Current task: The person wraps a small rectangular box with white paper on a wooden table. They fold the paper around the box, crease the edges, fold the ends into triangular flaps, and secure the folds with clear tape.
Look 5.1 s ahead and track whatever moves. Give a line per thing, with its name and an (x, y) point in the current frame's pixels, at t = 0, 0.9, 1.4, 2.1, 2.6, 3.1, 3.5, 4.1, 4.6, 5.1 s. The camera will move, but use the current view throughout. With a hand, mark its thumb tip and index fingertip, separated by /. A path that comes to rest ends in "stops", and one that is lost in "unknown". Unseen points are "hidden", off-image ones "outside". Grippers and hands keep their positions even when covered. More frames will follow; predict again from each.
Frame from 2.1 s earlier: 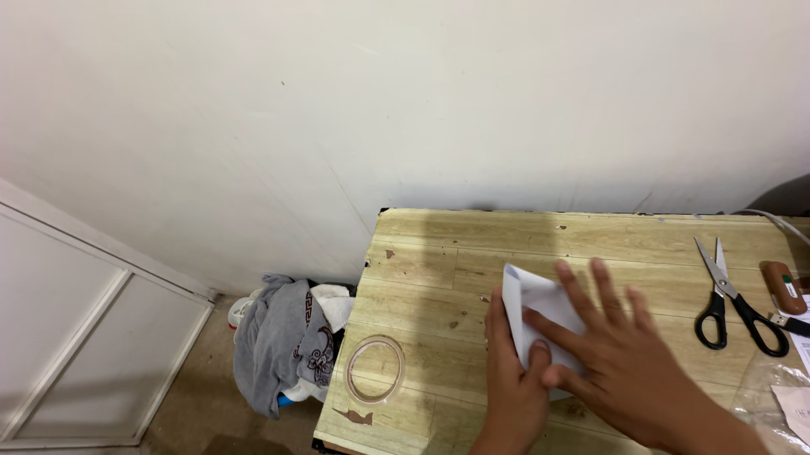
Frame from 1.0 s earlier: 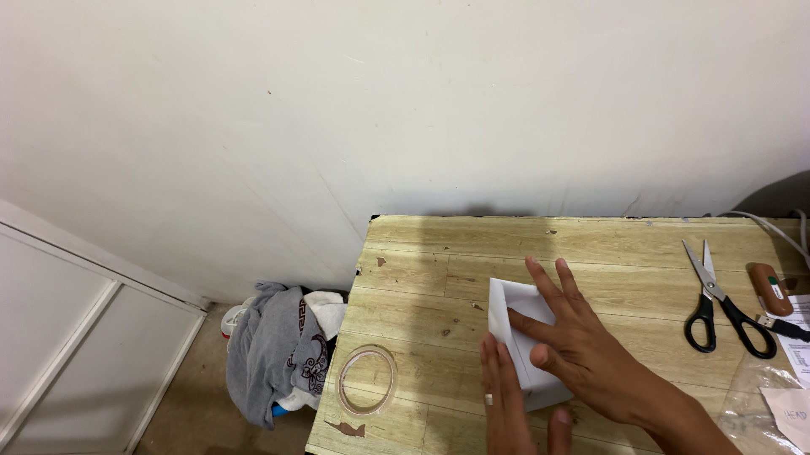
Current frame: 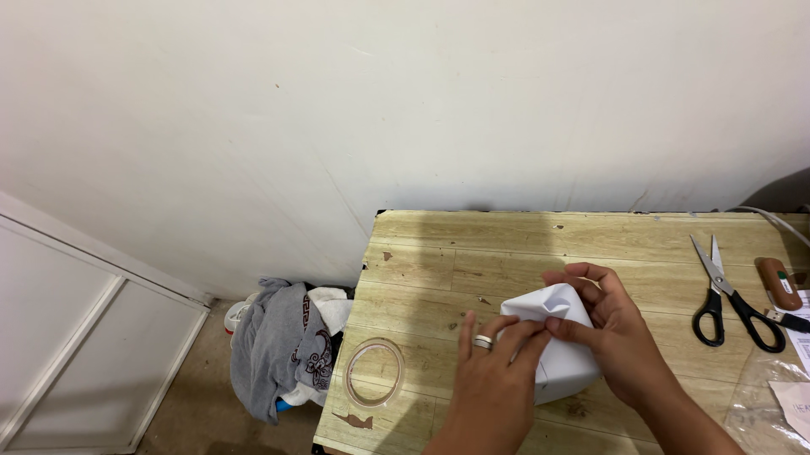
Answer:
left hand: (529, 367)/(542, 333) (541, 336)/(514, 290) (551, 333)/(536, 290) (551, 332)/(535, 280) (551, 334)/(534, 280) (553, 335)/(524, 269) (553, 337)/(537, 284) (554, 336)/(541, 284) (538, 276)/(541, 273) (520, 324)/(499, 283)
right hand: (551, 319)/(566, 278) (553, 313)/(573, 279) (565, 314)/(561, 301) (562, 317)/(567, 303) (565, 296)/(564, 298) (562, 313)/(558, 267) (565, 319)/(552, 297) (574, 305)/(582, 300) (570, 301)/(565, 295) (557, 312)/(537, 303)

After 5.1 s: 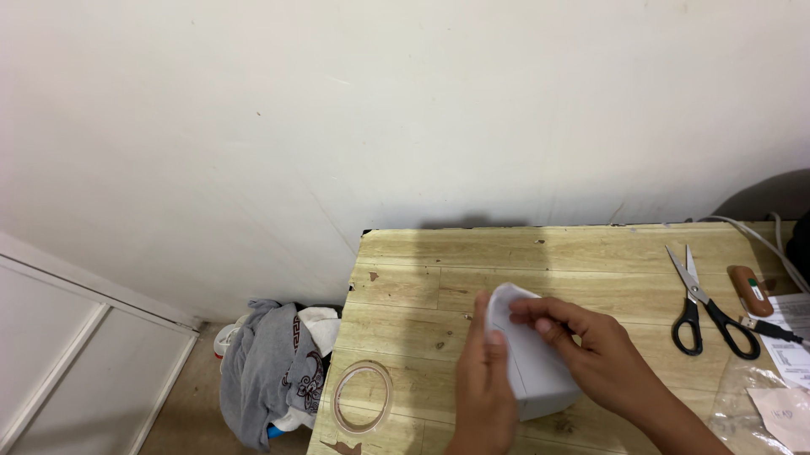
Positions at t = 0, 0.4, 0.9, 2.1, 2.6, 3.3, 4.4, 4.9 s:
left hand: (501, 336)/(480, 295) (493, 310)/(488, 279) (473, 289)/(489, 283) (509, 307)/(504, 293) (508, 310)/(511, 298) (507, 327)/(501, 290) (505, 342)/(501, 296) (513, 346)/(506, 300)
right hand: (537, 321)/(518, 312) (522, 309)/(522, 285) (507, 283)/(506, 274) (506, 284)/(507, 270) (520, 291)/(520, 286) (530, 291)/(526, 283) (575, 298)/(549, 308) (526, 297)/(541, 304)

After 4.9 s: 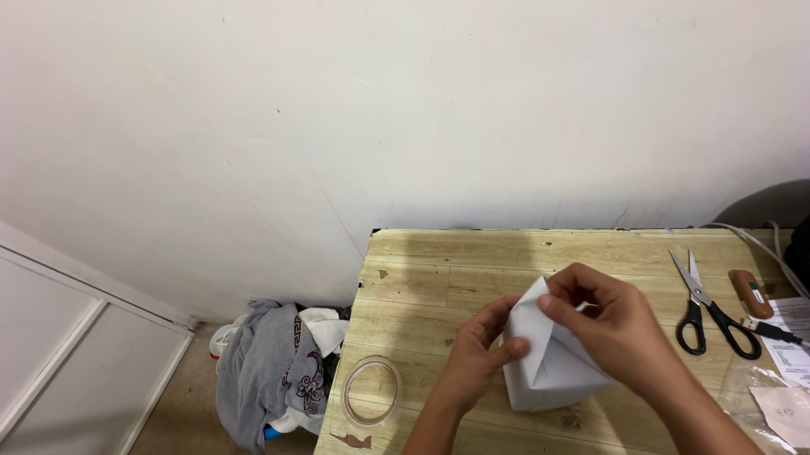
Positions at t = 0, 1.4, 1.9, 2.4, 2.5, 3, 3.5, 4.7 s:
left hand: (528, 345)/(518, 301) (527, 314)/(537, 311) (526, 326)/(543, 324) (536, 353)/(539, 334) (535, 353)/(536, 334) (537, 343)/(543, 307) (545, 345)/(551, 325) (549, 273)/(545, 281)
right hand: (540, 298)/(554, 305) (566, 322)/(552, 309) (574, 332)/(555, 316) (580, 326)/(571, 308) (580, 331)/(572, 308) (595, 337)/(575, 306) (602, 324)/(589, 308) (568, 297)/(581, 291)

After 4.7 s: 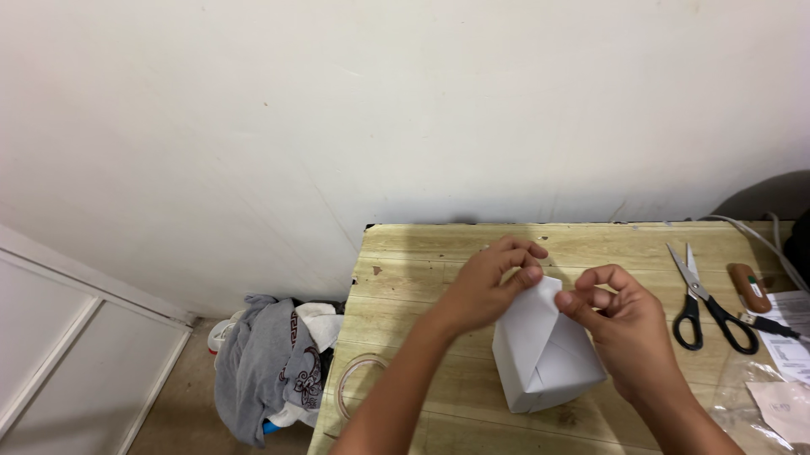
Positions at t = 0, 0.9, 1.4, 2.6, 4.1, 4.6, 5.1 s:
small box wrapped in white paper: (545, 351) (541, 354) (541, 351) (553, 358) (542, 357) (537, 351) (520, 342)
left hand: (541, 270)/(538, 278) (536, 277)/(537, 281) (545, 296)/(536, 281) (521, 332)/(536, 327) (566, 423)/(520, 339) (538, 409)/(488, 319) (503, 329)/(490, 342)
right hand: (561, 294)/(575, 288) (537, 306)/(545, 303) (537, 304)/(550, 303) (567, 323)/(549, 315) (560, 390)/(543, 337) (546, 387)/(526, 339) (515, 281)/(527, 288)

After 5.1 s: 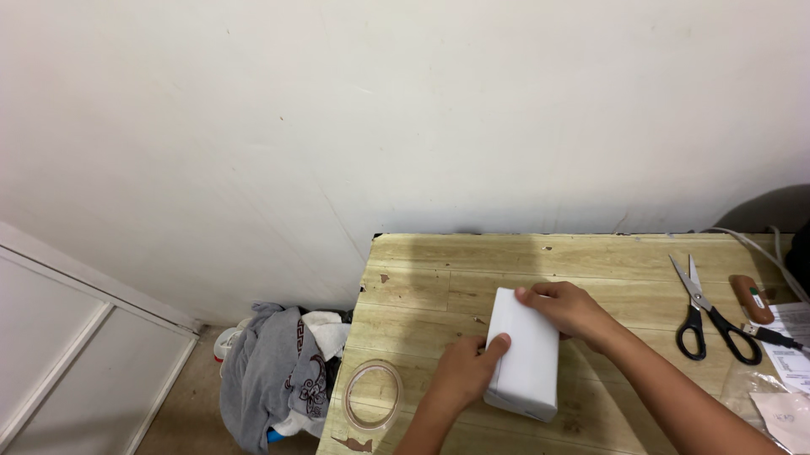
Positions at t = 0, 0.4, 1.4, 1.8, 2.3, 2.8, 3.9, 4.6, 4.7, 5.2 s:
small box wrapped in white paper: (524, 353) (525, 358) (538, 381) (545, 387) (533, 382) (537, 383) stops
roll of clear tape: (372, 396) (372, 396) (372, 396) (372, 396) (372, 396) (453, 369) (510, 372) (503, 384) (487, 392) hidden
left hand: (507, 339)/(494, 353) (536, 426)/(500, 329) (484, 377)/(490, 359) (544, 414)/(529, 370) (407, 431)/(398, 390) (454, 411)/(445, 386) (512, 437)/(514, 415) (516, 435)/(504, 409) (502, 426)/(490, 396) (504, 439)/(507, 412)
right hand: (519, 292)/(531, 299) (521, 300)/(531, 303) (556, 414)/(552, 365) (567, 366)/(555, 346) (546, 373)/(532, 350) (560, 365)/(544, 348) (575, 350)/(557, 334) (562, 335)/(568, 352) (557, 329)/(563, 344) (550, 338)/(562, 352)

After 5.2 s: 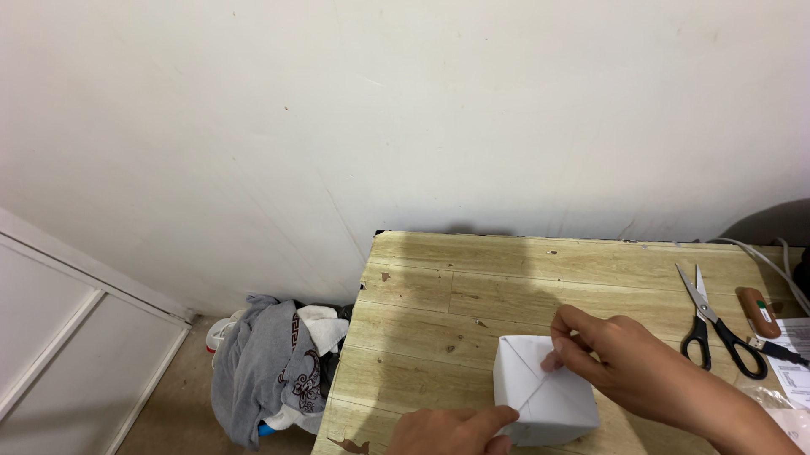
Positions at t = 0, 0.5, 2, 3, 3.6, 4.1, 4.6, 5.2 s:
left hand: (502, 443)/(507, 416) (508, 442)/(512, 416) (513, 413)/(524, 366) (539, 431)/(511, 361) (527, 428)/(511, 366) (522, 433)/(515, 362) (518, 430)/(506, 374) (494, 419)/(479, 401)
right hand: (553, 343)/(564, 358) (550, 346)/(570, 360) (566, 338)/(584, 345) (556, 341)/(573, 338) (559, 358)/(554, 347) (565, 359)/(558, 343) (567, 363)/(548, 344) (569, 362)/(550, 344)

